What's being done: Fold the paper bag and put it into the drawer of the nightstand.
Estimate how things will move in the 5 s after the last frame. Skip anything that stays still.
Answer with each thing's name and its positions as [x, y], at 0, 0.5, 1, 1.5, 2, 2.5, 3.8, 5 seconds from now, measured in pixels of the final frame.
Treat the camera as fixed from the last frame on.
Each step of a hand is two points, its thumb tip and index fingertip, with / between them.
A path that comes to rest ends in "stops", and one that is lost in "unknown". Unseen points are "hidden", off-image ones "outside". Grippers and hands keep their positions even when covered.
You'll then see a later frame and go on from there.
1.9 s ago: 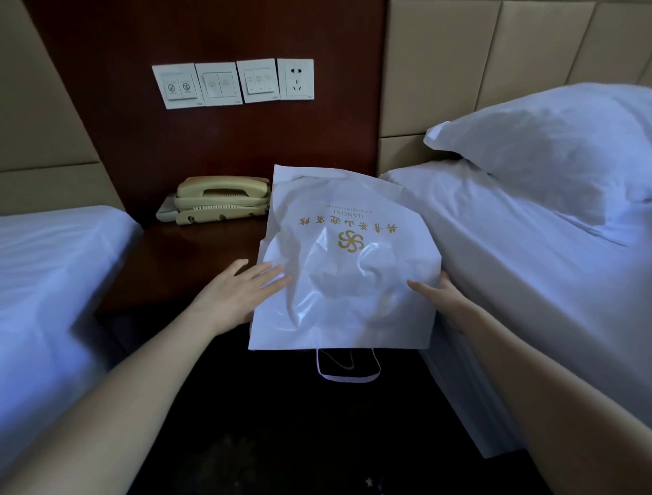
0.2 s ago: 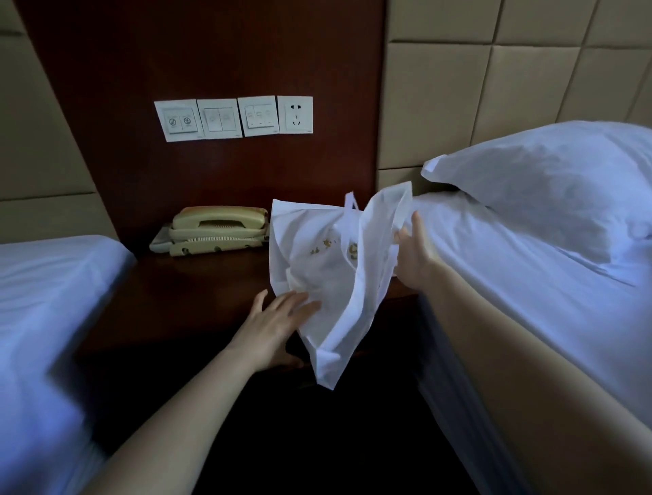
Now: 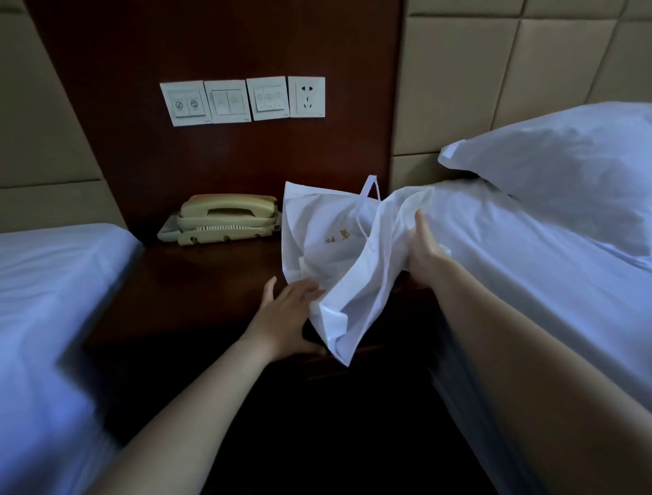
white paper bag with gold logo: [348, 262] [354, 235] [344, 240] [315, 259] [329, 255] [333, 254] [341, 259] [133, 301]
dark wooden drawer with ring pull: [295, 362] [295, 362] [295, 362] [295, 362] [295, 362] [295, 362] [295, 362] [270, 345]
left hand: [328, 344]/[327, 284] [307, 265]/[315, 276] [252, 248]/[266, 267] [229, 256]/[231, 260] [272, 243]/[257, 264] [316, 241]/[258, 256] [322, 231]/[321, 255] [66, 305]/[124, 292]
right hand: [411, 208]/[390, 231] [411, 222]/[403, 234] [428, 225]/[428, 231] [364, 239]/[402, 241] [353, 237]/[401, 230] [342, 243]/[377, 230] [354, 245]/[367, 234] [281, 339]/[280, 352]

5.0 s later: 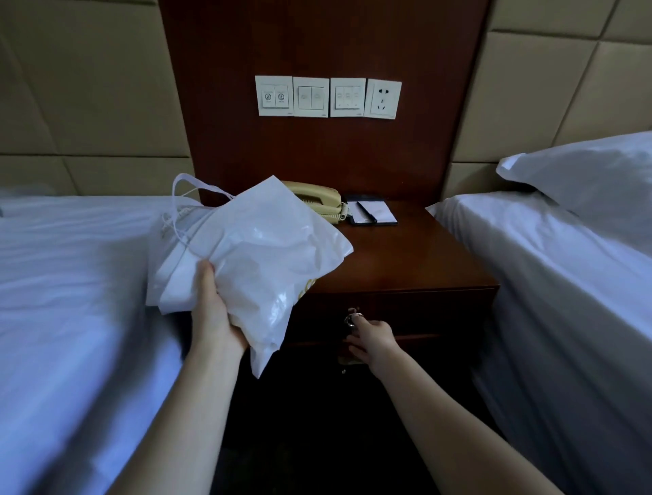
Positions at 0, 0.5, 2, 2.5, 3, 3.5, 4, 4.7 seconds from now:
white paper bag with gold logo: [253, 260] [247, 272] [322, 359] [383, 376] [401, 392] [374, 372] [378, 372] [370, 371]
dark wooden drawer with ring pull: [352, 316] [353, 321] outside outside stops
left hand: [208, 256]/[244, 252] [205, 262]/[234, 267] [254, 328]/[284, 338] [339, 336]/[351, 330] [354, 353]/[359, 372] [336, 340]/[325, 347] [322, 346]/[274, 285] [389, 369]/[368, 313]
right hand: [352, 316]/[348, 327] [358, 320]/[351, 327] [461, 429]/[454, 466] [463, 318]/[444, 301] [463, 348]/[465, 350] [445, 335]/[444, 328] [436, 333]/[438, 314] [394, 321]/[393, 304]

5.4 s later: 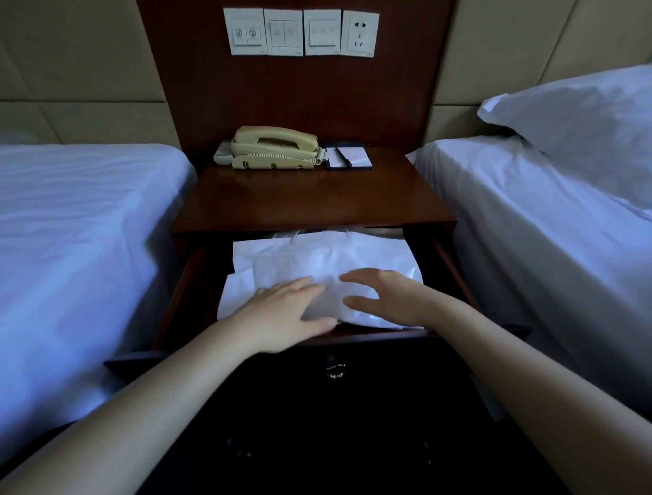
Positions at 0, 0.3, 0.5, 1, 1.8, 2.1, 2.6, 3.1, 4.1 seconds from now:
white paper bag with gold logo: [324, 278] [324, 278] [324, 278] [321, 256] [324, 265] [320, 279] [322, 269] [323, 266] [321, 261]
dark wooden drawer with ring pull: [336, 365] [335, 365] [332, 354] [325, 302] [325, 318] [325, 318] [325, 318] [325, 318] [328, 307]
left hand: [334, 318]/[326, 276] [312, 367]/[304, 292] [313, 343]/[300, 285] [317, 300]/[310, 243] [336, 302]/[323, 270] [326, 286]/[317, 257] [330, 257]/[318, 235] [340, 276]/[320, 240] [322, 317]/[318, 259]
right hand: [342, 299]/[336, 274] [356, 364]/[342, 318] [353, 341]/[345, 316] [340, 297]/[337, 246] [343, 282]/[341, 257] [340, 283]/[331, 259] [329, 262]/[330, 236] [339, 255]/[339, 229] [345, 316]/[335, 267]

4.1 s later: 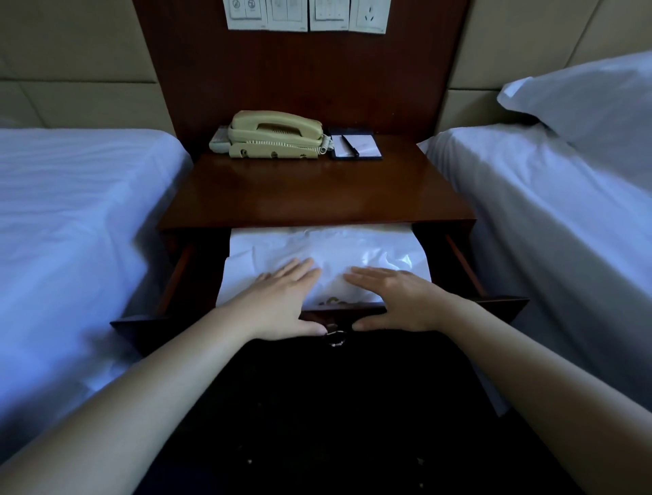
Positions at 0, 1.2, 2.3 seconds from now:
white paper bag with gold logo: [326, 265] [325, 241] hidden
dark wooden drawer with ring pull: [335, 332] [327, 272] [322, 236]
left hand: [325, 328]/[322, 262] [318, 275]/[307, 235] [309, 227]/[302, 206]
right hand: [352, 329]/[340, 271] [341, 272]/[352, 236] [350, 233]/[361, 203]

